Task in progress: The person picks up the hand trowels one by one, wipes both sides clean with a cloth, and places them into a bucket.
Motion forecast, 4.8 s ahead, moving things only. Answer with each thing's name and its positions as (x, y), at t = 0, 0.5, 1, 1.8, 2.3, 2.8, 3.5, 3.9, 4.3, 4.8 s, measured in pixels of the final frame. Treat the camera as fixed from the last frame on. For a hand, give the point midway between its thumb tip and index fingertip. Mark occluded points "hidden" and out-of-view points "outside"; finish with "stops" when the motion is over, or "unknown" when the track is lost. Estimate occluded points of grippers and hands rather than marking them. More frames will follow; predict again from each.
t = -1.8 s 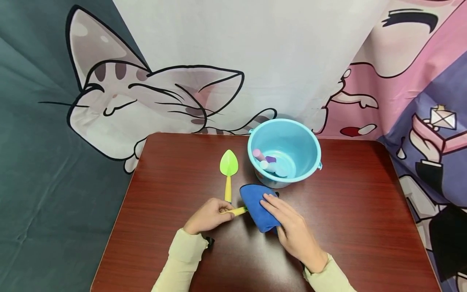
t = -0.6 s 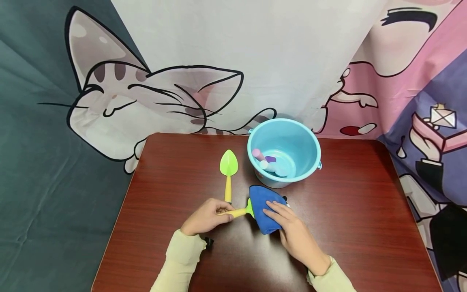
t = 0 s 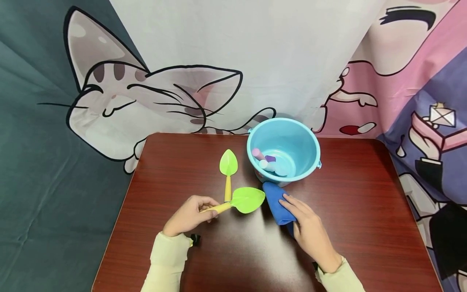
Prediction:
green trowel with yellow handle: (232, 204) (226, 183) (252, 160) (285, 155) hidden hidden (279, 169) stops
left hand: (218, 214) (209, 191) (239, 163) (278, 160) (288, 169) (287, 170) (262, 152) (231, 159) (214, 177) (213, 186)

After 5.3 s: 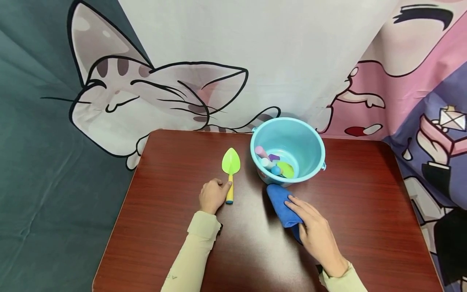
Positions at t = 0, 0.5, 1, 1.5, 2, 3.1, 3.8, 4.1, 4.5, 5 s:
green trowel with yellow handle: (231, 174) (231, 175) (230, 176) (224, 180) (224, 189) (251, 214) (245, 217) (248, 217) (253, 214) (247, 209)
blue cloth: (284, 207) (284, 207) (284, 208) (284, 207) (283, 206) (267, 207) (268, 212) (271, 211) (278, 210) (289, 205)
left hand: (226, 183) (229, 186) (227, 189) (220, 191) (217, 197) (237, 223) (242, 223) (241, 221) (240, 220) (232, 216)
right hand: (296, 211) (295, 212) (295, 212) (295, 211) (294, 211) (276, 216) (266, 222) (269, 221) (280, 220) (301, 210)

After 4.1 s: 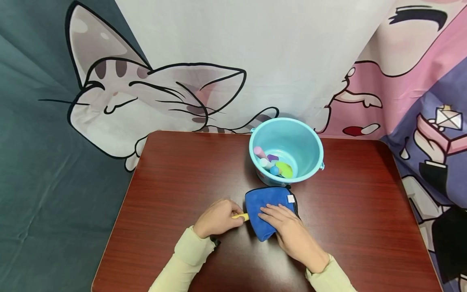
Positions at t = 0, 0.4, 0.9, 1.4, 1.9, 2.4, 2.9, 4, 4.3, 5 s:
green trowel with yellow handle: (247, 217) (252, 214) (246, 209) (246, 210) (251, 211) (246, 211) (248, 211) (245, 207) (247, 204) (252, 203)
blue cloth: (270, 211) (277, 210) (288, 205) (284, 205) (270, 210) (270, 211) (273, 211) (296, 205) stops
left hand: (241, 221) (239, 220) (231, 216) (232, 217) (241, 218) (241, 219) (240, 216) (228, 214) (230, 212) (239, 208)
right hand: (268, 221) (279, 220) (299, 210) (297, 210) (275, 217) (266, 221) (270, 222) (307, 208) stops

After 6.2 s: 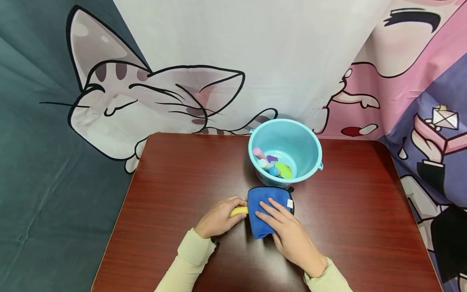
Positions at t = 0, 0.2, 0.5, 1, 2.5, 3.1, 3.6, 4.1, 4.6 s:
green trowel with yellow handle: (246, 210) (246, 209) (248, 209) (255, 207) (250, 211) (255, 210) (249, 207) (242, 202) (235, 176)
blue cloth: (269, 210) (269, 210) (271, 208) (279, 204) (272, 209) (276, 207) (280, 206) (294, 208) (313, 208)
left hand: (247, 212) (246, 212) (246, 213) (243, 212) (247, 214) (246, 213) (236, 212) (225, 209) (218, 186)
right hand: (265, 223) (265, 223) (268, 220) (285, 212) (270, 219) (276, 217) (289, 214) (304, 211) (322, 206)

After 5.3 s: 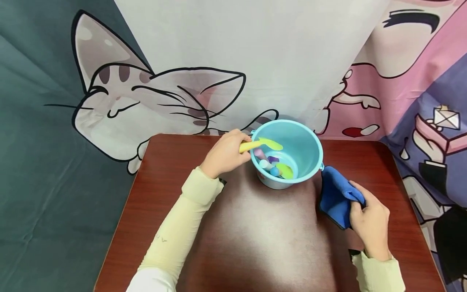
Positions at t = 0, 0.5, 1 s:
blue cloth: (339, 196) (337, 192) (324, 195)
left hand: (248, 148) (257, 144) (259, 142)
right hand: (357, 191) (357, 185) (338, 189)

